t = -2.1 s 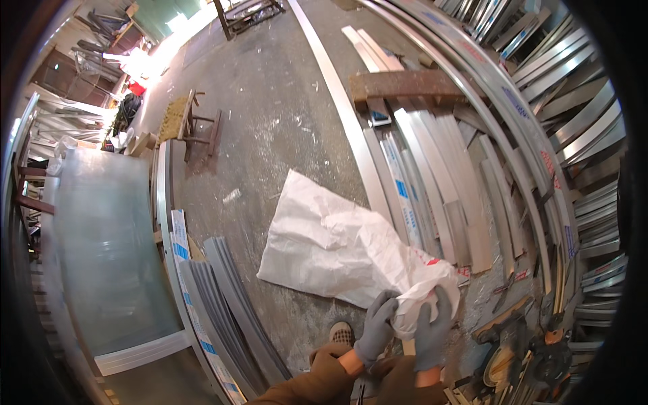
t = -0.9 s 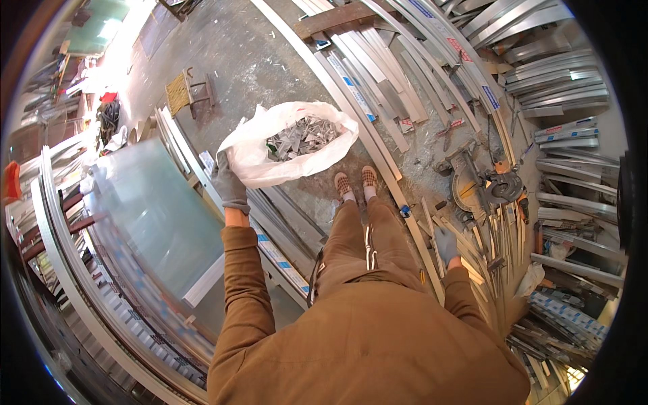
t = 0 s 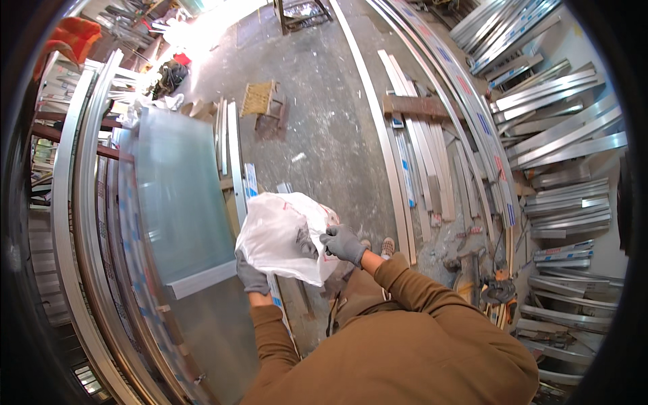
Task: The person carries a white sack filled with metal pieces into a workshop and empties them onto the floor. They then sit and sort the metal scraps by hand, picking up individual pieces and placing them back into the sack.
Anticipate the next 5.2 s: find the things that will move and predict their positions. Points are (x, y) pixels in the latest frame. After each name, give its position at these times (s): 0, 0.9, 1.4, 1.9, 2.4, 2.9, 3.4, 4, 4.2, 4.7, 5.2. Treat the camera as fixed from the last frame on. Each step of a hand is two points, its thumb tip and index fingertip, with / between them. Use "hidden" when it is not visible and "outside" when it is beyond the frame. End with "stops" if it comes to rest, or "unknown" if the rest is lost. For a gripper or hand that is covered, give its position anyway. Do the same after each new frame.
white woven sack: (286, 237) (255, 178) (238, 125) (215, 63) (204, 23) (204, 16) (207, 21) (198, 22) (193, 26) (192, 29) (192, 18)
left hand: (238, 247)/(252, 237) (198, 212)/(210, 201) (181, 158)/(192, 155) (158, 80)/(150, 85) (159, 29)/(148, 33) (158, 21)/(155, 23) (172, 28)/(173, 31) (169, 26)/(169, 31) (162, 33)/(166, 36) (166, 36)/(170, 39) (163, 20)/(167, 25)
right hand: (321, 239)/(323, 244) (427, 152)/(429, 154) (443, 195)/(446, 195) (410, 84)/(413, 86) (383, 61)/(387, 67) (369, 41)/(373, 46) outside/(331, 3) (320, 19)/(324, 23) (287, 1)/(290, 3) (280, 6)/(283, 6) (271, 7)/(275, 10)

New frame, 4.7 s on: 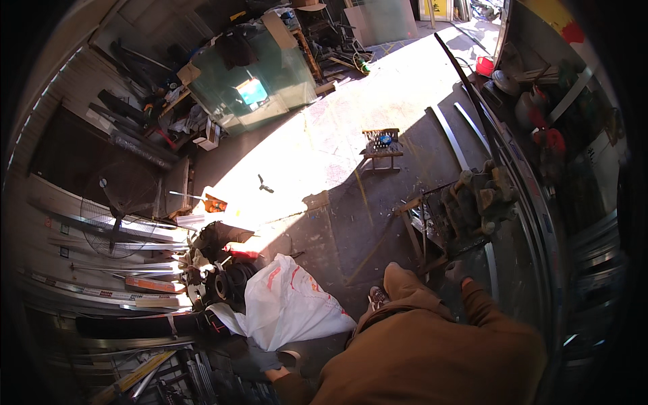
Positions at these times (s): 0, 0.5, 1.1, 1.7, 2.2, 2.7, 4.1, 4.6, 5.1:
white woven sack: (289, 306) (273, 265) (272, 194) (280, 141) (317, 85) (384, 49) (474, 99) (439, 95) (439, 95)
left hand: (248, 339)/(254, 331) (216, 287)/(226, 283) (219, 196)/(225, 200) (223, 127)/(222, 125) (271, 60)/(272, 63) (351, 21)/(353, 24) (471, 106)/(469, 112) (377, 86)/(375, 91) (350, 89)/(353, 90)
right hand: (444, 272)/(447, 271) (428, 267)/(431, 270) (427, 203)/(428, 206) (476, 115)/(486, 102) (496, 121)/(504, 115) (533, 154)/(544, 161) (554, 167)/(565, 173) (491, 108)/(496, 113) (450, 88)/(453, 91)

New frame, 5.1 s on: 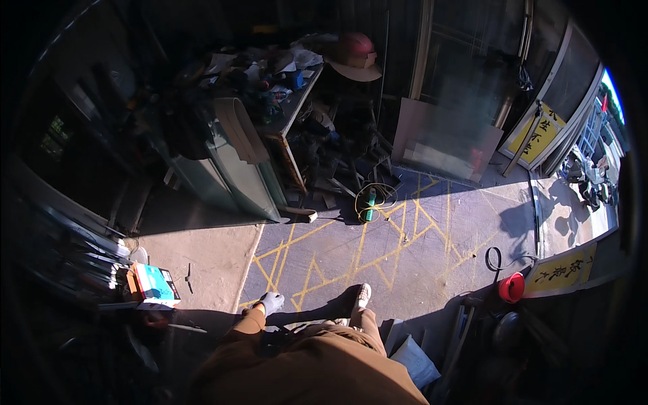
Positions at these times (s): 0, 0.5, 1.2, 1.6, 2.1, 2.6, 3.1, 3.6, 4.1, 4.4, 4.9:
wooden-handled putty knife: hidden hidden hidden hidden hidden hidden hidden (223, 250) (331, 371) (374, 401) (420, 373)
left hand: (282, 296)/(283, 301) (275, 300)/(279, 303) (258, 271)/(261, 270) (277, 258)/(281, 262) (289, 263)/(295, 269) (300, 272)/(305, 276) (321, 276)/(326, 278) (389, 312)/(390, 310) (355, 365)/(347, 361) (352, 393)/(356, 404) (413, 379)/(408, 380)
right hand: (409, 357)/(413, 357) (437, 244)/(439, 244) (329, 127)/(328, 125) (272, 78)/(273, 75) (267, 83)/(266, 82) (267, 64)/(266, 60) (259, 65)/(254, 61) (236, 235)/(234, 238) (309, 358)/(311, 363) (360, 395)/(361, 397) outside

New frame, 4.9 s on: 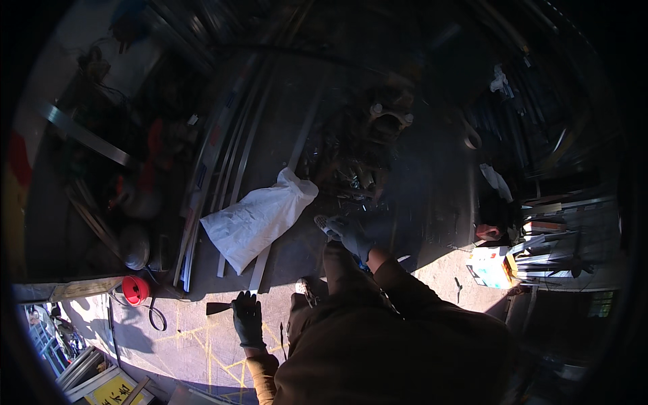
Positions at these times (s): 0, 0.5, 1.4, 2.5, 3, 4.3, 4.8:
wooden-handled putty knife: (231, 306) (294, 283) (325, 253) (314, 205) (346, 198) stops
left hand: (237, 301)/(242, 290) (301, 278)/(307, 274) (330, 253)/(332, 256) (324, 206)/(322, 199) (321, 202)/(313, 195) (308, 195)/(300, 188) (307, 198)/(300, 192)
right hand: (328, 221)/(321, 219) (387, 211)/(384, 212) (413, 245)/(416, 243) (336, 217)/(328, 210) (353, 202)/(347, 204) (346, 205)/(349, 203) (347, 208)/(351, 208)

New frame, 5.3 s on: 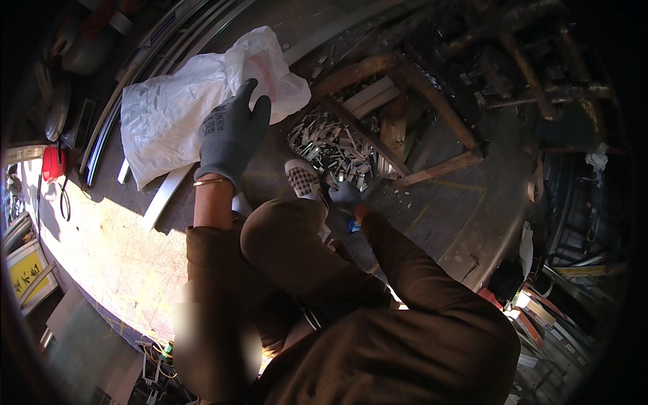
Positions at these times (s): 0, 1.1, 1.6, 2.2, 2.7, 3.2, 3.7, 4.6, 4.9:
wooden-handled putty knife: (330, 179) (354, 187) (349, 172) (352, 179) (342, 170) (322, 173) (312, 161) (291, 152) (291, 153)
dark metal scraper: hidden hidden hidden hidden hidden (334, 170) (338, 143) (342, 195) (368, 196)
left hand: (263, 102)/(254, 81) (256, 155)/(254, 156) (255, 152)/(257, 149) (265, 148)/(264, 148) (287, 163)/(289, 157) (319, 175)/(313, 187) (317, 162)/(318, 174) (293, 153)/(295, 163) (293, 156)/(294, 166)
right hand: (329, 188)/(337, 191) (351, 193)/(357, 198) (347, 181)/(354, 182) (350, 187)/(357, 190) (341, 181)/(348, 183) (334, 168)/(333, 183) (339, 142)/(344, 142) (357, 191)/(357, 188) (380, 190)/(382, 185)

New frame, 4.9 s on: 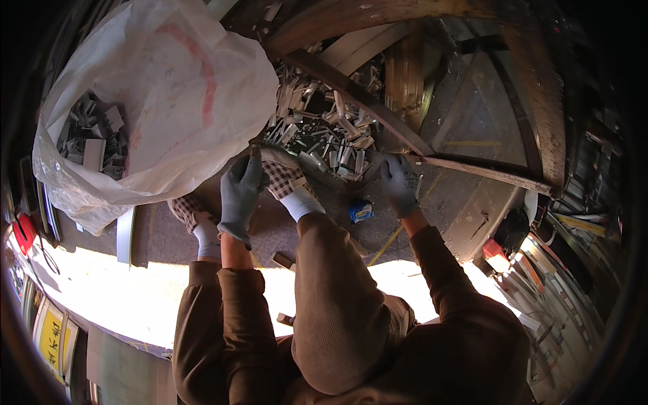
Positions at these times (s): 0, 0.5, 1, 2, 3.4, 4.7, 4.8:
wooden-handled putty knife: (254, 148) (275, 144) (294, 140) (318, 138) (320, 168) (314, 138) (310, 148)
dark metal scraper: (371, 174) (376, 169) (374, 168) (386, 160) (374, 188) (385, 163) (380, 195)
scoop of aluminium scraps: hidden hidden hidden (348, 146) (339, 132) (186, 83) (186, 83)
left hand: (257, 154)/(263, 165) (252, 148)/(250, 151) (296, 142)/(287, 150) (320, 141)/(314, 151) (314, 180)/(315, 178) (298, 173)/(313, 184) (297, 174)/(303, 188)
right hand: (386, 165)/(387, 157) (379, 174)/(379, 171) (370, 181)/(370, 182) (388, 175)/(387, 167) (384, 214)/(382, 198) (393, 196)/(385, 182) (390, 201)/(383, 192)

